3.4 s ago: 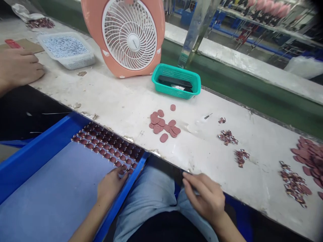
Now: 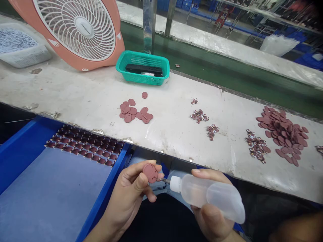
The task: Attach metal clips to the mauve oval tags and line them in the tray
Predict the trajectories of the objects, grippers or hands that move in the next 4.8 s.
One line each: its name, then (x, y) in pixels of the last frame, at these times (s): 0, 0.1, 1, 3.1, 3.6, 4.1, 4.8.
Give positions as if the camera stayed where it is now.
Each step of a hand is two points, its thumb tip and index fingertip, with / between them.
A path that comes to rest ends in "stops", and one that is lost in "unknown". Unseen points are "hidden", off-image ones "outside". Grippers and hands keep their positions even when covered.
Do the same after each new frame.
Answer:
clear glue bottle with needle tip: (208, 195) (209, 195) (209, 192) (170, 121) stops
mauve oval tag: (150, 173) (150, 174) (152, 176) hidden hidden hidden (161, 180)
small metal clip: hidden hidden hidden hidden hidden (221, 131) (169, 177)
right hand: (204, 208)/(198, 175) (201, 210)/(193, 174) (200, 205)/(195, 172) (225, 123)/(216, 120) (220, 136)/(217, 126) (219, 131)/(214, 132) (172, 181)/(163, 175)

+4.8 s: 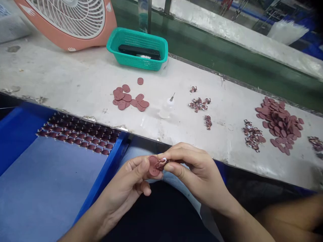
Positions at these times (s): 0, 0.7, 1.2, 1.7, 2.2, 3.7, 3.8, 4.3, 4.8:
mauve oval tag: (154, 166) (154, 163) (152, 164) (148, 164) (147, 165) (109, 149) (105, 138) (60, 148) (29, 147)
small metal clip: (161, 163) (158, 163) (155, 167) (152, 168) (150, 168) (119, 153) (110, 145) (67, 149) (28, 147)
left hand: (153, 158)/(159, 167) (154, 157)/(158, 164) (153, 160)/(157, 162) (152, 160)/(155, 161) (152, 161)/(152, 161) (105, 145)/(126, 147) (96, 146)/(111, 145) (60, 147)/(71, 150) (30, 144)/(24, 147)
right hand: (164, 166)/(156, 160) (162, 167)/(155, 162) (160, 169)/(151, 164) (157, 169)/(148, 166) (154, 169)/(146, 167) (122, 155)/(113, 149) (119, 147)/(109, 140) (86, 168)/(73, 163) (126, 158)/(118, 157)

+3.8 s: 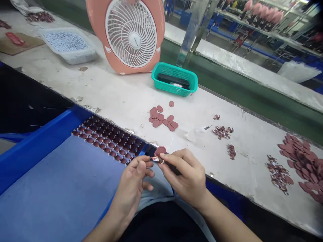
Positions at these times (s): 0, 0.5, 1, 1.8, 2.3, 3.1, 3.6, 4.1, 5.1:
clear glue bottle with needle tip: (199, 133) (199, 133) (199, 133) (199, 133) (199, 133) (184, 162) (192, 171) (260, 208) (255, 221)
mauve oval tag: (160, 154) (109, 153) (64, 142) (69, 138) (71, 138) (77, 137) stops
small metal clip: (157, 159) (110, 154) (65, 143) (70, 139) hidden hidden hidden hidden hidden
mauve oval tag: hidden (155, 124) (155, 124) (155, 124) (155, 124) (170, 166) (165, 167) (175, 175) (184, 184)
left hand: (148, 159)/(152, 158) (108, 152)/(110, 155) (67, 140)/(61, 142) (73, 139)/(66, 139) (72, 128)/(74, 129) (162, 170)/(172, 170) (167, 169)/(164, 160) (176, 172)/(174, 162) (186, 184)/(185, 172)
right hand: (164, 163)/(160, 156) (132, 177)/(126, 171) (156, 172)/(151, 170) (162, 171)/(157, 169) (203, 155)/(217, 145) (172, 165)/(173, 161) (190, 175)/(192, 160) (259, 224)/(236, 182) (248, 233)/(229, 196)

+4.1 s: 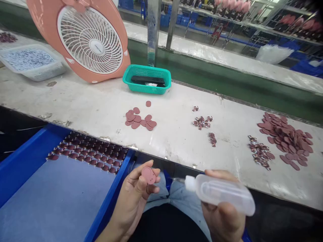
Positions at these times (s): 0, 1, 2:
clear glue bottle with needle tip: (220, 192) (208, 208) (209, 210)
mauve oval tag: (148, 175) (154, 183) (152, 186)
left hand: (144, 174)/(149, 163) (153, 184)/(156, 171) (149, 187)/(152, 173)
right hand: (220, 208)/(205, 171) (202, 221)/(193, 186) (204, 221)/(194, 187)

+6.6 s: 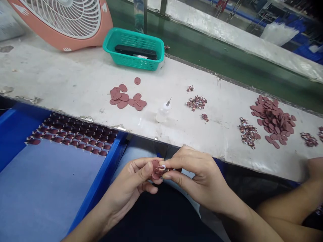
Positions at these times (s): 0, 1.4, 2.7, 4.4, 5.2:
mauve oval tag: (155, 169) (157, 173) (145, 167) (15, 156) (27, 147)
small metal clip: (163, 169) (160, 179) (145, 166) (16, 156) (28, 147)
left hand: (156, 163)/(161, 166) (158, 166)/(163, 166) (141, 162)/(146, 166) (28, 148)/(28, 150) (36, 143)/(31, 146)
right hand: (165, 174)/(158, 169) (166, 183)/(153, 176) (150, 178)/(144, 160) (125, 159)/(117, 159) (131, 154)/(122, 154)

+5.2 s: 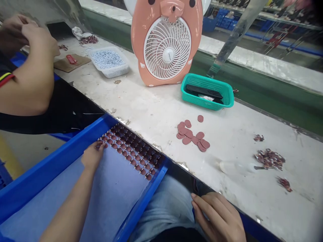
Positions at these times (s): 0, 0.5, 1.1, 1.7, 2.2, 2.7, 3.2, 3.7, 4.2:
clear glue bottle with needle tip: (235, 167) (235, 167) (248, 193) (250, 206) outside outside outside outside outside
mauve oval tag: (99, 145) (108, 144) stops
mauve oval tag: (180, 136) (187, 138) (204, 178) (218, 202) (230, 211) (241, 223) (244, 226) (243, 226) (244, 229)
left hand: (105, 143)/(101, 144) (183, 158)/(186, 144) (207, 182)/(206, 174) (229, 208)/(220, 191) (238, 212)/(231, 196) (250, 229)/(240, 207) (254, 233)/(243, 211) (252, 233)/(243, 211) (255, 237)/(244, 213)
right hand: (199, 203)/(193, 200) (229, 177)/(253, 162) (231, 193)/(231, 183) (256, 214)/(235, 188) outside unknown

